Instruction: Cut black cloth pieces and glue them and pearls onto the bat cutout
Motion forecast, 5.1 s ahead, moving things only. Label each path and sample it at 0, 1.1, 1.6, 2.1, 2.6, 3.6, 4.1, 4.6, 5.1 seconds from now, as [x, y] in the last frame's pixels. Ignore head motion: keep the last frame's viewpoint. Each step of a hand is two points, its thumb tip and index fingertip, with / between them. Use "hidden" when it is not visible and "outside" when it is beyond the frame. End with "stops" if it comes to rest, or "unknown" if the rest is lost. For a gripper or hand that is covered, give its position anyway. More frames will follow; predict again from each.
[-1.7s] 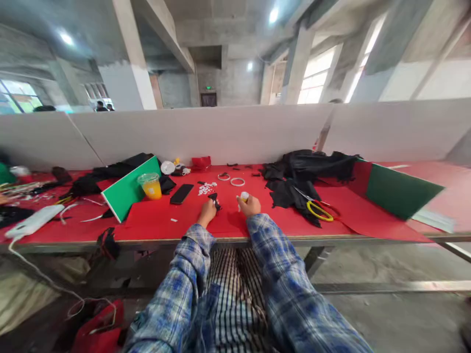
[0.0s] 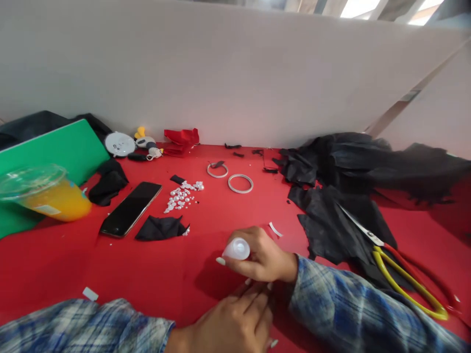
small white glue bottle: [237, 249] [240, 259] [247, 227] [250, 228] [240, 232] [243, 236] [245, 240] [244, 243] [247, 245]
left hand: [277, 334]/[274, 304] [273, 329]/[277, 302] [271, 329]/[279, 299] [271, 327]/[278, 299] [272, 329]/[278, 300] [271, 332]/[277, 300] [271, 330]/[278, 300] [271, 329]/[277, 299] [270, 325]/[278, 298]
right hand: [226, 262]/[239, 264] [225, 258]/[235, 262] [233, 239]/[240, 236] [232, 236]/[243, 244] [224, 237]/[237, 241] [227, 240]/[241, 245] [231, 238]/[245, 243] [232, 238]/[244, 244] [235, 237]/[247, 244]

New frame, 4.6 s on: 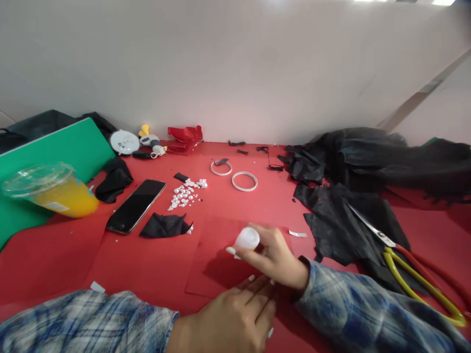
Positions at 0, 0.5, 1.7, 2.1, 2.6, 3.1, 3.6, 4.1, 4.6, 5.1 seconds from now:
small white glue bottle: [247, 240] [249, 242] [259, 246] [265, 240] [270, 238] [275, 239] [280, 238] [286, 232] [285, 219] [294, 218]
small black bat-shaped cloth piece: [165, 227] [165, 227] [165, 227] [165, 227] [165, 227] [165, 227] [165, 227] [165, 227] [167, 225] [190, 200]
left hand: [273, 324]/[280, 295] [272, 321]/[280, 294] [271, 317]/[278, 292] [275, 319]/[280, 292] [271, 318]/[279, 292] [271, 320]/[279, 292] [271, 317]/[279, 291] [271, 318]/[278, 291] [187, 240]/[191, 221] [185, 205]/[181, 200]
right hand: [234, 235]/[246, 241] [237, 234]/[250, 240] [247, 234]/[258, 244] [253, 231]/[263, 241] [257, 233]/[267, 243] [263, 232]/[274, 243] [266, 236]/[276, 247] [272, 230]/[281, 241] [288, 207]/[295, 232] [295, 203]/[300, 229]

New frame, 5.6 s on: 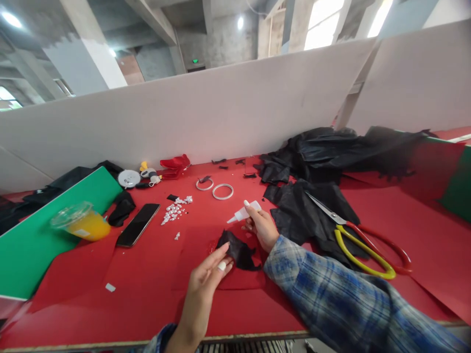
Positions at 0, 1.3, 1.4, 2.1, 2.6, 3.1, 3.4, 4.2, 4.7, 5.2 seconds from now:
small white glue bottle: [246, 212] [253, 212] [252, 214] [247, 219] [245, 221] [244, 222] [244, 222] [245, 222] [247, 218] [248, 218]
small black bat-shaped cloth piece: [238, 251] [225, 245] stops
left hand: [221, 262]/[227, 246] [215, 265]/[216, 250] [214, 265]/[216, 251] [213, 263]/[214, 247] [214, 265]/[216, 245] [218, 270]/[209, 246] [226, 277]/[215, 245] [221, 278]/[220, 248] [228, 275]/[225, 242] [233, 273]/[231, 239]
right hand: [244, 201]/[249, 218] [243, 220]/[245, 205] [242, 224]/[244, 207] [238, 232]/[239, 212] [239, 241]/[236, 214] [242, 243]/[234, 215] [243, 242]/[234, 216] [242, 232]/[236, 215] [242, 223]/[240, 212] [241, 223]/[240, 212]

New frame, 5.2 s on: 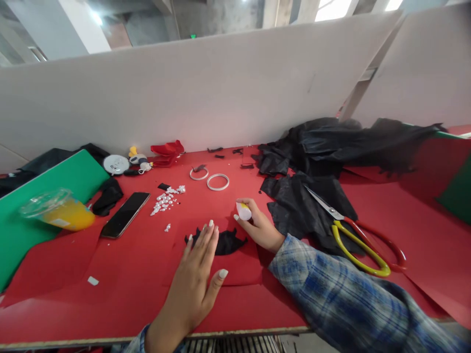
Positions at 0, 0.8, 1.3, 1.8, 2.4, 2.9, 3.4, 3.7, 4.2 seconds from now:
small white glue bottle: [244, 211] [245, 209] [259, 203] [257, 207] [250, 236] [247, 246] [248, 235] [247, 244] [251, 244]
small black bat-shaped cloth piece: [220, 242] [218, 241] [210, 239] [213, 239] stops
left hand: [226, 268]/[225, 233] [232, 264]/[231, 236] [233, 240]/[233, 243] [220, 243]/[220, 250] stops
right hand: [236, 216]/[236, 204] [238, 213]/[238, 202] [245, 206]/[245, 198] [246, 205]/[245, 206] [240, 243]/[239, 244] [237, 247]/[237, 251] [234, 244]/[237, 249] [237, 245]/[239, 250] [240, 246]/[241, 253]

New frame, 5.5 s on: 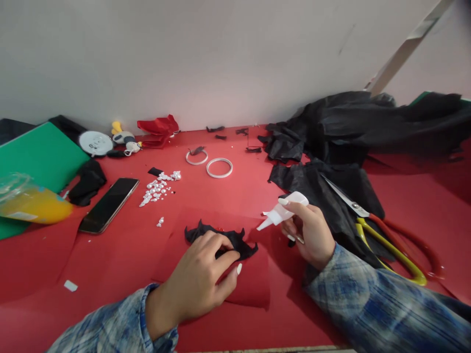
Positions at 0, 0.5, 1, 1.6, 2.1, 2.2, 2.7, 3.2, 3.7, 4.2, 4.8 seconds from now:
small white glue bottle: [284, 210] [284, 210] [284, 209] [261, 215] [269, 208] [273, 209] [262, 216] [261, 213] [263, 212] [262, 212] [281, 201]
left hand: [235, 266]/[242, 258] [241, 274]/[249, 249] [245, 266]/[252, 244] [225, 249]/[235, 241] [225, 249]/[234, 243] [225, 249]/[234, 242] [225, 249]/[235, 243] [225, 248]/[234, 242] [225, 247]/[234, 242] [225, 248]/[234, 242] [236, 248]/[242, 232]
right hand: [279, 201]/[293, 227] [279, 201]/[292, 228] [274, 203]/[287, 224] [251, 213]/[265, 227] [260, 203]/[274, 220] [263, 204]/[276, 222] [252, 213]/[261, 227] [247, 211]/[259, 229] [250, 212]/[254, 222] [252, 210]/[256, 221] [273, 193]/[282, 211]

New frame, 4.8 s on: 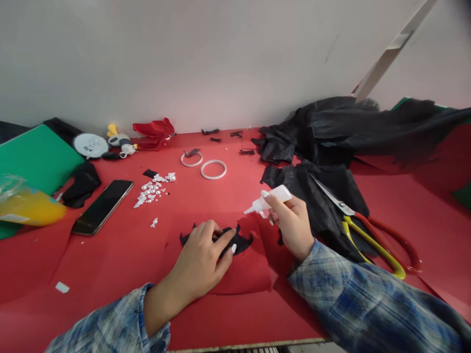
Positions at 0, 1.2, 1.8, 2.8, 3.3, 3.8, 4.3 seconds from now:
small white glue bottle: [270, 200] [342, 112] [228, 201] [132, 206] [137, 211] [141, 213] [137, 206]
small black bat-shaped cloth piece: [221, 239] [215, 244] [218, 245] [189, 249] [209, 241] [186, 263] [209, 247]
red rectangular sheet: [219, 253] [212, 256] [215, 258] [196, 261] [200, 253] [185, 276] [204, 267]
left hand: [228, 247]/[234, 231] [175, 242]/[179, 226] [182, 241]/[186, 243] [134, 203]/[139, 200] [130, 194]/[141, 208] [131, 196]/[140, 207] [124, 193]/[131, 201]
right hand: [262, 193]/[271, 210] [343, 89]/[343, 127] [220, 195]/[228, 209] [189, 250]/[189, 238] [190, 246]/[189, 248] [259, 225]/[243, 208] [188, 258]/[198, 250]

